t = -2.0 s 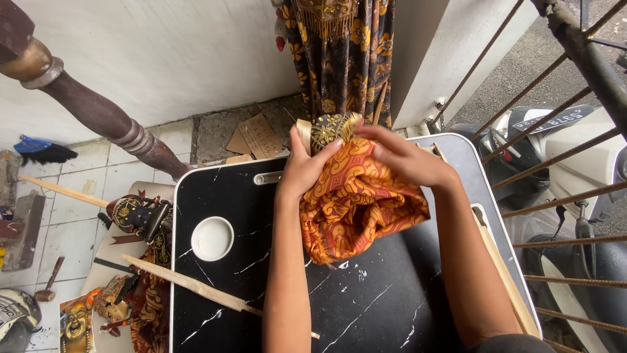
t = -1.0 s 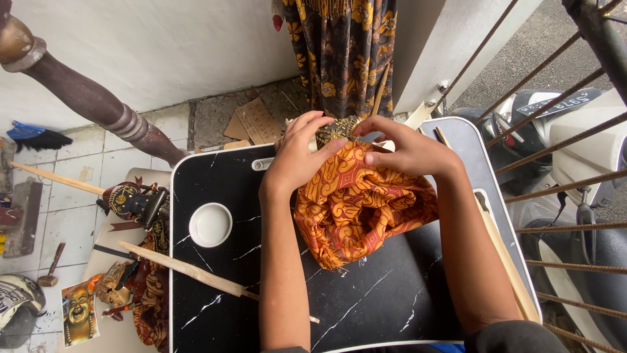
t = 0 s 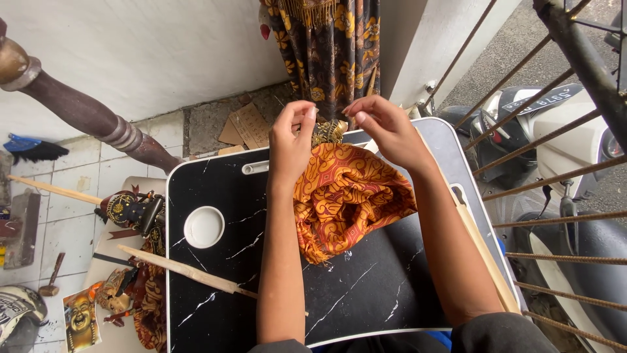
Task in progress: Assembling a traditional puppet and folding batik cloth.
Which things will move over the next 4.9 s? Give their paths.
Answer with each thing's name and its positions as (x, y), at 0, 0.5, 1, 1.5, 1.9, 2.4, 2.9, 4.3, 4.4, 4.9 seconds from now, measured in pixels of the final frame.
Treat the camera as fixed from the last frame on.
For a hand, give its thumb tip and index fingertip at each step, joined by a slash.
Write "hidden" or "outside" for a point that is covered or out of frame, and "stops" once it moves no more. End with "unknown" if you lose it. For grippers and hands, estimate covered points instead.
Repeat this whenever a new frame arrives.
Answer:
painted puppet head with crown: hidden hidden hidden hidden hidden hidden outside (228, 182) (234, 183) (236, 192)
left hand: (311, 110)/(314, 106) (360, 90)/(372, 96) outside outside unknown
right hand: (354, 115)/(350, 111) (445, 92)/(428, 94) outside unknown

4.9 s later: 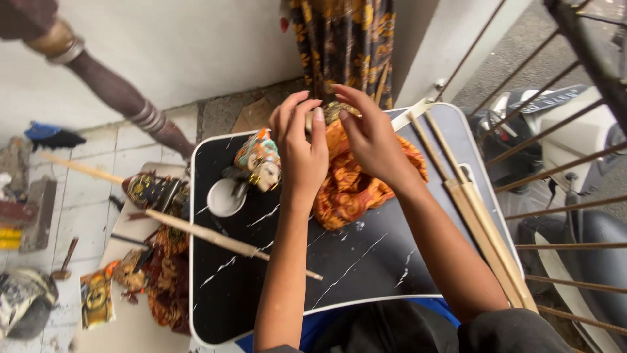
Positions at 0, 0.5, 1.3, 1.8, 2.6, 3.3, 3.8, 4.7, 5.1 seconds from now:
puppet body with orange batik skirt: (348, 175) (348, 175) (348, 175) (355, 163) (348, 152) (324, 65) (367, 130) (366, 151) (366, 153)
painted puppet head with crown: (260, 162) (260, 162) (260, 162) (260, 162) (260, 162) (260, 162) (260, 162) (262, 161) (276, 150)
tapered wooden rod: (480, 211) (480, 211) (488, 181) (393, 191) (379, 178) (361, 191) (379, 203) stops
left hand: (318, 112)/(319, 104) (463, 91)/(465, 89) (424, 105)/(414, 87) (367, 132)/(321, 130) (345, 108)/(337, 117) (290, 31)/(299, 45) (367, 116)/(323, 99) (290, 159)/(250, 129) (295, 157)/(264, 116)
right hand: (344, 114)/(335, 83) (467, 120)/(465, 113) (459, 105)/(452, 107) (372, 113)/(368, 115) (365, 97)/(362, 99) (340, 138)/(339, 143) (403, 83)/(399, 95) (363, 86)/(372, 93) (367, 87)/(373, 93)

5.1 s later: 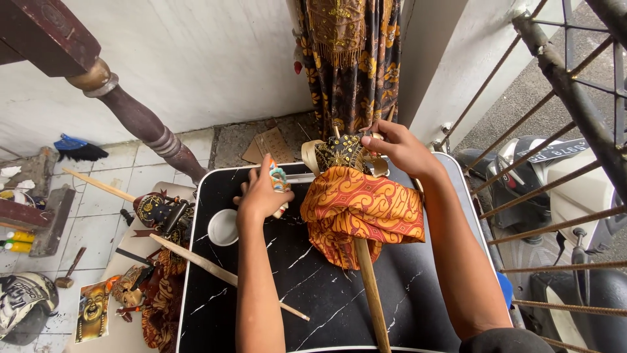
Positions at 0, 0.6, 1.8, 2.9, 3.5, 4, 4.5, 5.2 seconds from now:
puppet body with orange batik skirt: (358, 199) (359, 202) (359, 199) (354, 203) (345, 205) (335, 199) (333, 197) (324, 168)
painted puppet head with crown: (277, 186) (271, 121) (334, 76) (338, 107) (330, 111) (312, 105) (308, 101) (290, 67)
tapered wooden rod: (363, 255) (367, 257) (366, 257) (368, 266) (367, 275) (364, 283) (372, 305) (375, 275)
left hand: (292, 197)/(267, 157) (278, 103)/(255, 90) (339, 60)/(328, 46) (346, 99)/(329, 81) (340, 104)/(320, 89) (314, 90)/(291, 79) (306, 85)/(290, 80) (284, 49)/(287, 41)
right hand: (359, 142)/(366, 147) (369, 140)/(375, 145) (370, 141)/(370, 145) (363, 235)/(374, 205) (346, 238)/(367, 190) (349, 238)/(354, 193) (350, 236)/(357, 201) (347, 204)/(347, 172)

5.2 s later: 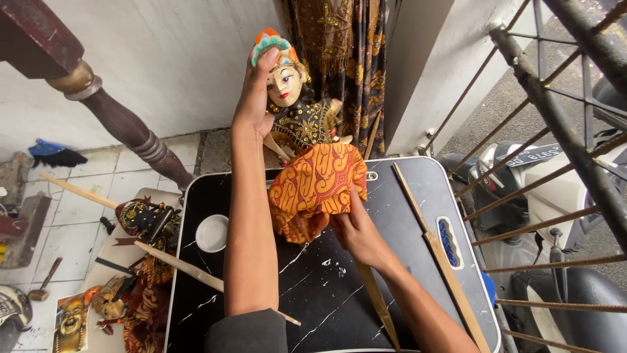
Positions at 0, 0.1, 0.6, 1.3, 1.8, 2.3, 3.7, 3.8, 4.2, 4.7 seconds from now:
puppet body with orange batik skirt: (315, 172) (315, 168) (320, 166) (310, 169) (317, 161) (321, 154) (326, 196) (327, 195) (331, 190) (337, 195)
painted puppet head with crown: (280, 73) (283, 69) (292, 60) (272, 70) (272, 56) (285, 43) (308, 41) (308, 42) (315, 39) (332, 36)
tapered wooden rod: (367, 277) (366, 273) (360, 282) (350, 276) (359, 281) (356, 275) (347, 330) (346, 329) (347, 320) (351, 344)
left hand: (276, 54)/(278, 46) (282, 51)/(259, 41) (283, 34)/(269, 31) (268, 44)/(255, 40) (264, 33)/(265, 40) (285, 18)/(280, 12) (312, 13)/(281, 2) (311, 13)/(278, 5) (312, 80)/(264, 60) (301, 311)/(309, 283)
right hand: (338, 207)/(338, 175) (336, 203)/(326, 187) (336, 216)/(337, 172) (332, 232)/(333, 228) (338, 218)/(336, 238) (341, 213)/(329, 228) (326, 101)/(339, 71) (320, 90)/(334, 96) (336, 76)/(341, 91) (352, 70)/(362, 94)

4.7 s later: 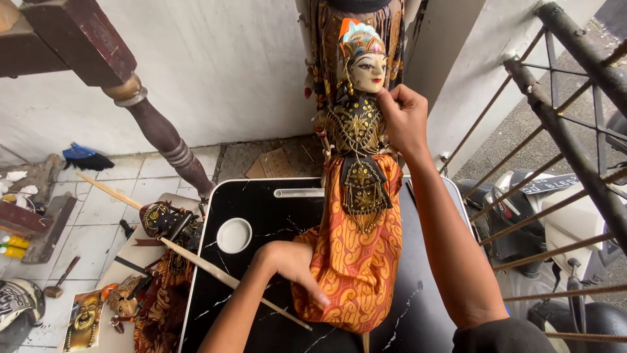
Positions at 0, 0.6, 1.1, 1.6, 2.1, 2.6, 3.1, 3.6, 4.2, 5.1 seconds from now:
puppet body with orange batik skirt: (360, 201) (363, 200) (350, 181) (359, 174) (368, 148) (352, 147) (363, 143) (346, 129) (229, 127) outside
painted puppet head with crown: (364, 59) (368, 81) hidden hidden hidden hidden hidden hidden outside outside
tapered wooden rod: (366, 342) outside (378, 339) (384, 318) hidden hidden hidden hidden hidden hidden
left hand: (322, 304)/(328, 283) (381, 199)/(375, 167) (372, 174)/(346, 145) (376, 166)/(346, 127) (352, 200)/(345, 196) (334, 180)/(323, 156) (398, 155)/(372, 109) (365, 140)/(328, 84) (235, 132)/(189, 71) outside
right hand: (380, 89)/(388, 110) (391, 121)/(404, 95) (378, 304)/(413, 311) (353, 206)/(353, 205) (370, 177)/(368, 176) (361, 187)/(364, 199) (352, 199)/(351, 197) (358, 198)/(385, 153) (251, 174)/(237, 175) outside

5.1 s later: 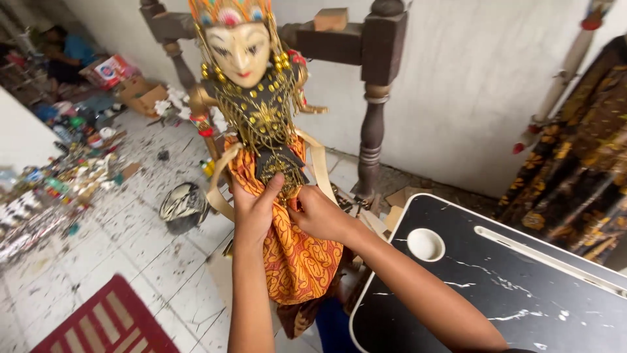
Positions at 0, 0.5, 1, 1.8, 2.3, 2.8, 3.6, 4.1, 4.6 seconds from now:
puppet body with orange batik skirt: (274, 176) (249, 230) (261, 234) (266, 242) (286, 267) stops
painted puppet head with crown: (238, 41) (240, 139) (266, 163) (257, 184) (272, 208) (275, 206) (281, 212) stops
left hand: (285, 173)/(243, 144) (254, 232)/(231, 212) (258, 244)/(246, 225) (248, 206)/(245, 203) (264, 222)/(263, 223) (269, 220)/(267, 219) (259, 171)/(267, 176) (407, 171)/(413, 184) outside
right hand: (291, 209)/(291, 212) (271, 191)/(269, 171) (271, 187)/(282, 180) (262, 195)/(279, 202) (279, 217)/(292, 225) (282, 217)/(291, 214) (296, 164)/(293, 162) (498, 174)/(485, 171) outside

